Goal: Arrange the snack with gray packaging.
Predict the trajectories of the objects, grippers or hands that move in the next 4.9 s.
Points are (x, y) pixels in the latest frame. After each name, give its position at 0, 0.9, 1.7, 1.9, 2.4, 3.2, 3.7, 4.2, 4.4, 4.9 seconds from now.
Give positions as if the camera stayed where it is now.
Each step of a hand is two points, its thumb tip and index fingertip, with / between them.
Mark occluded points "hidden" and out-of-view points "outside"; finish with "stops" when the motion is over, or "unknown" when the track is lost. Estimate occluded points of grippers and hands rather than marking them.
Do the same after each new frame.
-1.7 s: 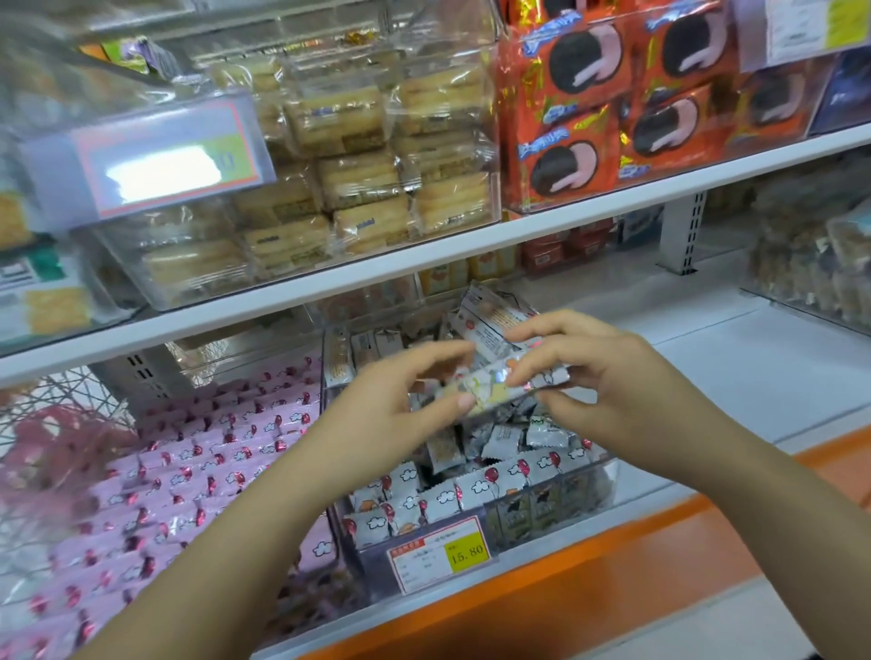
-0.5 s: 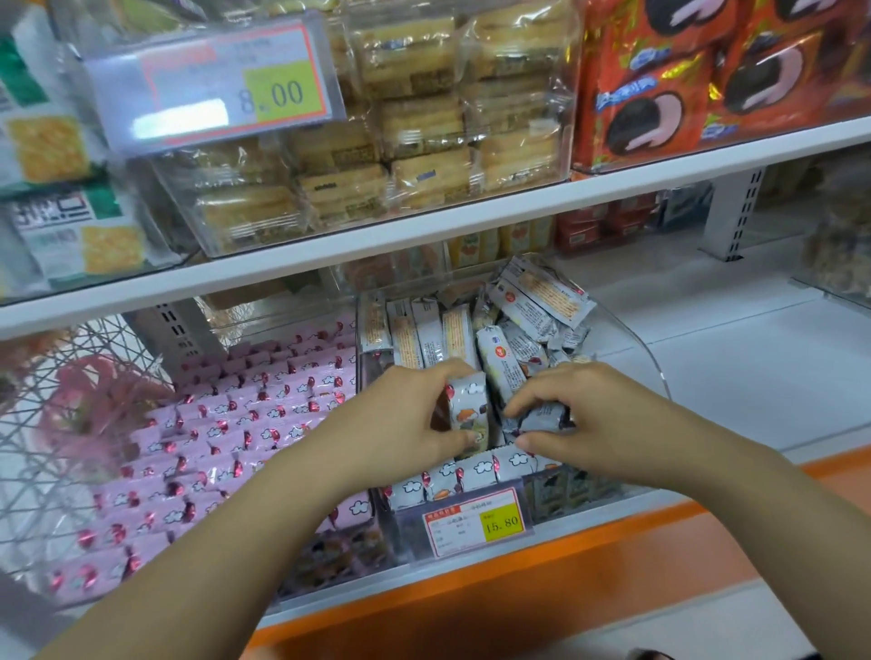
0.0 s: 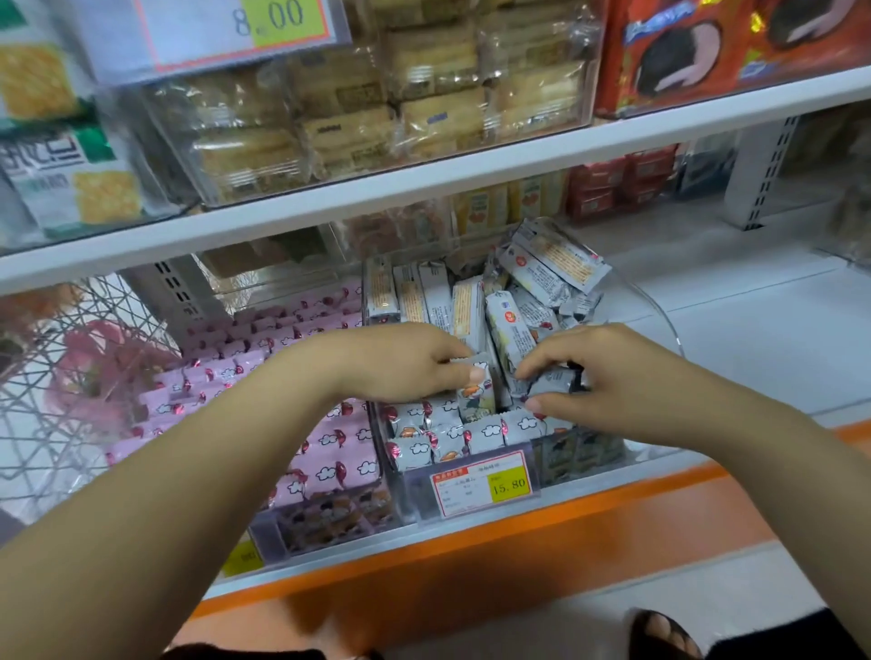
gray snack packet: (475, 388) (441, 411) stops
gray snack packet: (381, 288) (385, 266) (393, 260) (401, 257) (401, 257) hidden hidden hidden hidden hidden
gray snack packet: hidden hidden hidden hidden (536, 335) (467, 338) (478, 274) (482, 285) stops
gray snack packet: hidden hidden hidden hidden hidden (475, 366) (475, 366) (475, 366) (475, 366) (501, 365)
left hand: (489, 370)/(450, 391) (380, 268)/(374, 250) (433, 331)/(425, 264) (440, 331)/(443, 268) (493, 374)/(502, 332) (420, 380)/(435, 339) (428, 385)/(435, 356) (445, 351)/(457, 322) (490, 377)/(513, 337) (495, 391)/(524, 340)
right hand: (518, 401)/(505, 378) (515, 368)/(502, 347) (513, 370)/(504, 341) (501, 362)/(485, 331) (512, 342)/(498, 307) (468, 328)/(454, 325) (480, 285)/(477, 272) (514, 302)/(489, 266) (564, 336)/(542, 311) (553, 408)/(534, 375)

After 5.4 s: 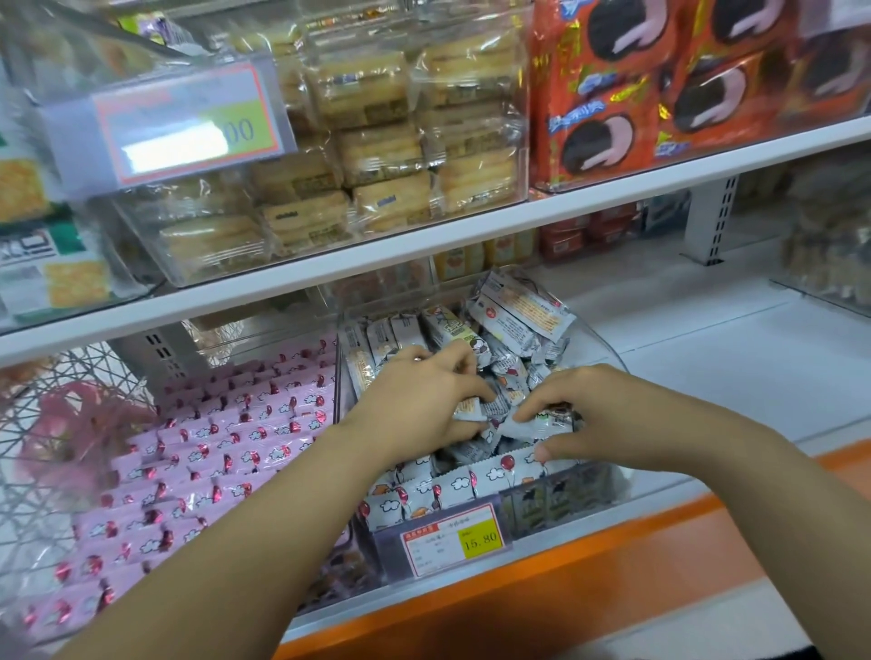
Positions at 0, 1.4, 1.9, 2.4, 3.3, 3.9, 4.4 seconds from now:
gray snack packet: (470, 406) (420, 339) (412, 339) (404, 323) (410, 317) stops
left hand: (492, 423)/(498, 388) (391, 351)/(391, 332) (399, 360)/(394, 285) (418, 337)/(403, 305) (454, 410)/(465, 377) (511, 520)/(500, 442) (504, 512)/(498, 422)
right hand: (523, 453)/(500, 415) (446, 398)/(427, 350) (424, 384)/(417, 345) (430, 333)/(426, 303) (472, 475)/(454, 408) (526, 527)/(489, 421) (525, 529)/(487, 417)

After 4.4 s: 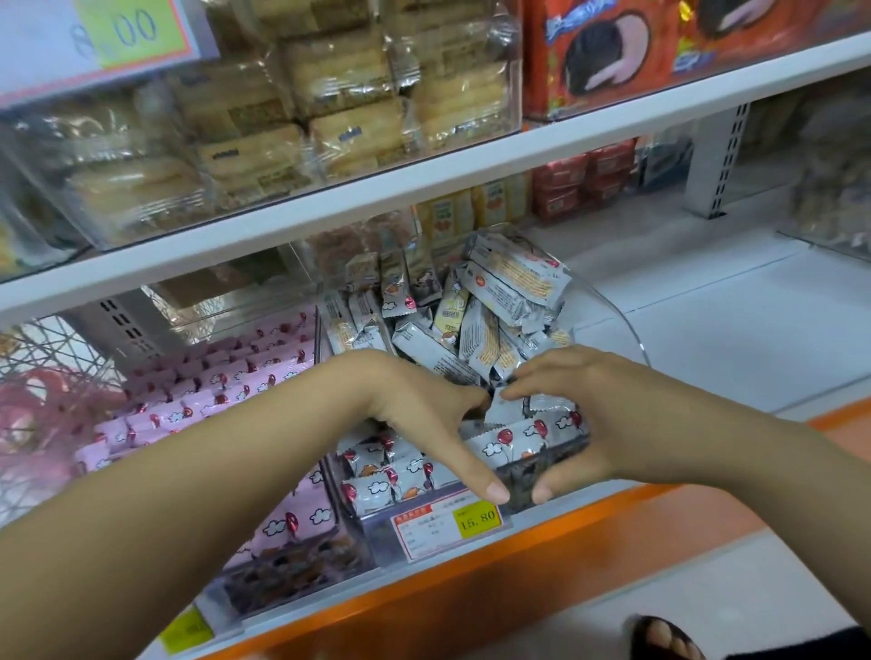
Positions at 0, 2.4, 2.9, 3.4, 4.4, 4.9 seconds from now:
gray snack packet: hidden (534, 397) (537, 395) (535, 389) (514, 390) (459, 416)
right hand: (526, 506)/(481, 388) (552, 363)/(501, 372) (555, 366)/(508, 379) (538, 376)/(502, 357) (536, 367)/(497, 376) (489, 379)/(445, 407)

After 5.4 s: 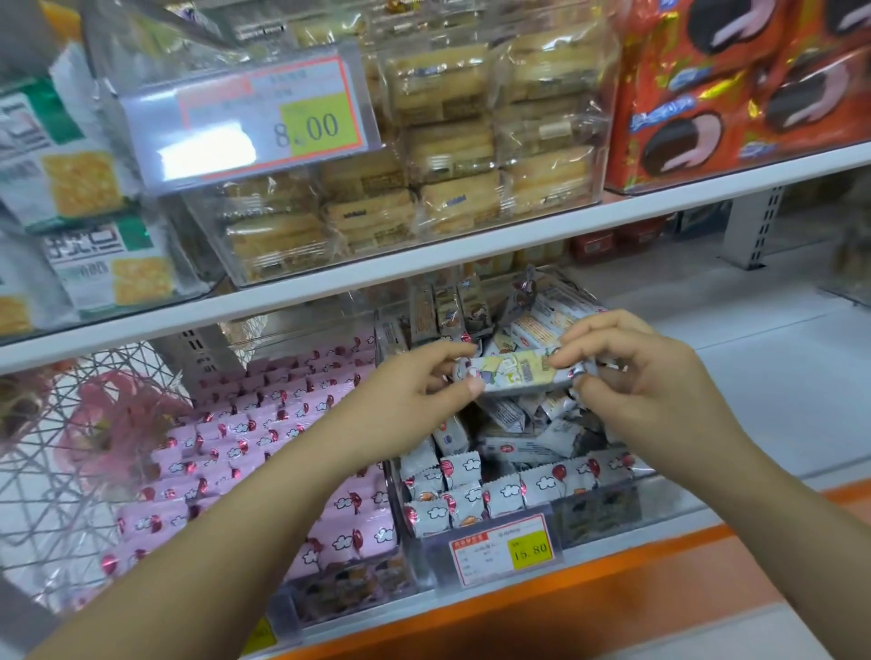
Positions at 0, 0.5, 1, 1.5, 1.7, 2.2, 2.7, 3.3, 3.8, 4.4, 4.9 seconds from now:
gray snack packet: (514, 370) (487, 375) (479, 374) (484, 405) (483, 428) (485, 445) (492, 452) (498, 462) stops
gray snack packet: hidden hidden (576, 427) (571, 412) (554, 442) (554, 442) (554, 442) (554, 442) (538, 443) (520, 417) (497, 462)
gray snack packet: hidden hidden hidden hidden hidden hidden hidden hidden (633, 415) (579, 425) (581, 374)
left hand: (484, 379)/(485, 342) (476, 371)/(482, 339) (479, 367)/(469, 343) (488, 398)/(484, 380) (495, 417)/(499, 394) (515, 461)/(510, 420) (516, 465)/(518, 439) (575, 502)/(565, 439) (550, 480)/(545, 433) (541, 415)/(551, 397) (506, 462)/(528, 417)
right hand: (574, 376)/(548, 372) (524, 442)/(505, 418) (531, 424)/(543, 442) (586, 382)/(589, 374) (610, 362)/(596, 357) (560, 418)/(555, 417) (583, 400)/(562, 392) (593, 418)/(575, 400) (583, 425)/(559, 404) (524, 434)/(529, 412) (572, 392)/(556, 349)

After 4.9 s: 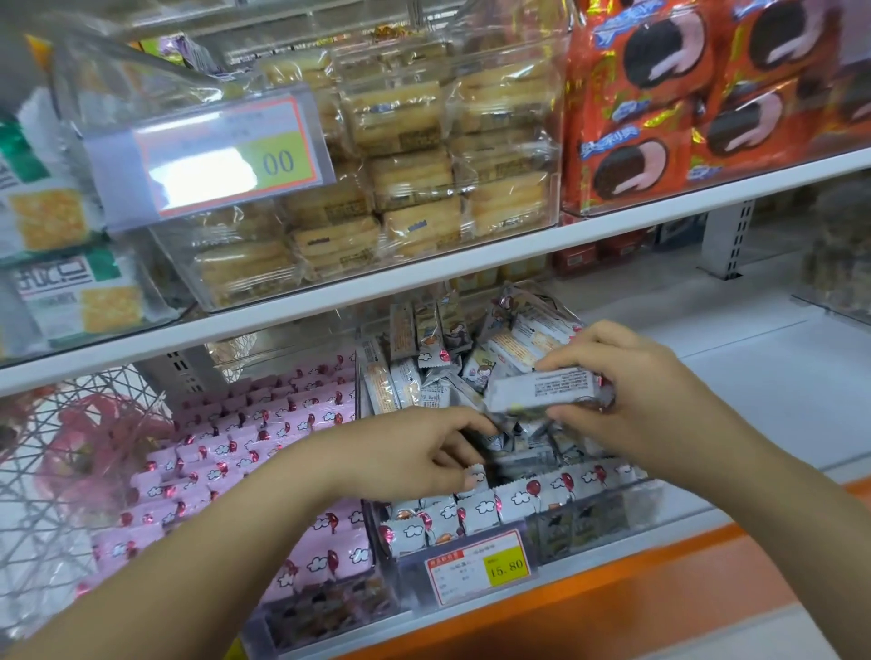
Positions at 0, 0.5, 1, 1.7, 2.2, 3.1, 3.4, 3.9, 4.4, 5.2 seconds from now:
gray snack packet: (544, 391) (498, 457) (507, 470) stops
gray snack packet: hidden hidden (592, 447) (568, 369) (529, 382) (534, 467) (541, 459) stops
left hand: (480, 478)/(503, 432) (496, 472)/(504, 427) (505, 463)/(519, 450) (508, 400)/(509, 407) (531, 371)/(516, 336) (561, 447)/(540, 454) (610, 465)/(558, 458) (606, 495)/(560, 450) (608, 486)/(583, 443) (604, 489)/(588, 470)
right hand: (540, 407)/(523, 365) (491, 460)/(472, 434) (574, 479)/(532, 415) (581, 381)/(588, 369) (570, 383)/(558, 384) (601, 390)/(591, 387) (601, 442)/(594, 409) (639, 531)/(601, 443) (615, 528)/(579, 438) (613, 521)/(577, 424)

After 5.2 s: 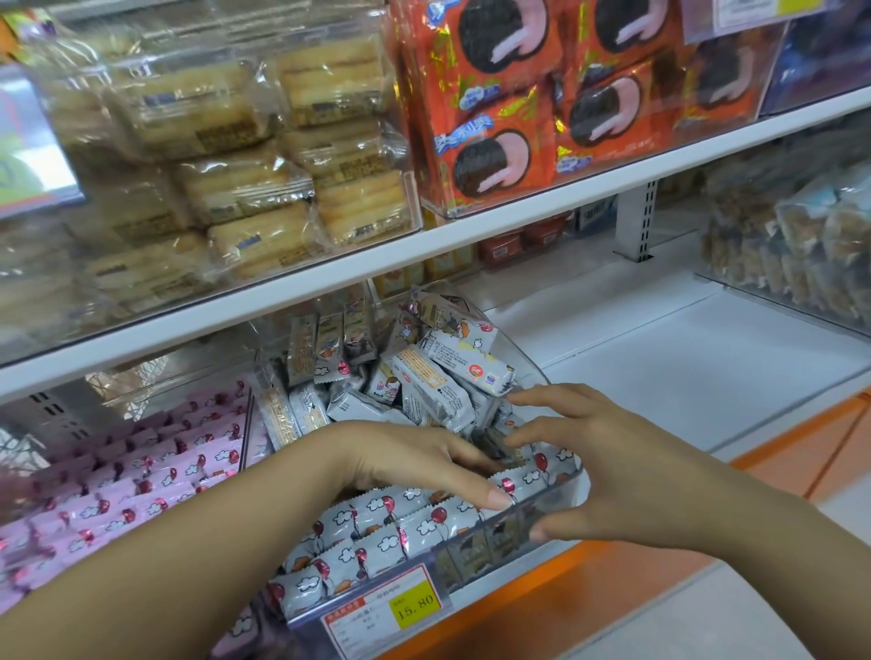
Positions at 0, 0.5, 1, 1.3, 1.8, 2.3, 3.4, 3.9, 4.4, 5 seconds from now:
gray snack packet: hidden (502, 442) (477, 442) (472, 444) (507, 414) (492, 437) (469, 464) (476, 471) stops
gray snack packet: (467, 362) (467, 362) (467, 362) (467, 362) (467, 362) (467, 362) (507, 335) (470, 377) (500, 346) (506, 407)
left hand: (510, 505)/(505, 478) (485, 467)/(504, 453) (472, 442)/(487, 420) (456, 451)/(467, 429) (455, 463)/(470, 392) (451, 468)/(480, 431) (466, 471)/(481, 426) (448, 389)/(462, 408) (445, 356)/(456, 339) (504, 429)/(508, 378)
right hand: (518, 542)/(481, 437) (505, 462)/(484, 397) (478, 447)/(462, 401) (487, 435)/(465, 391) (503, 427)/(500, 358) (479, 442)/(471, 393) (528, 364)/(526, 324) (515, 416)/(497, 395) (528, 372)/(537, 328) (500, 427)/(490, 396)

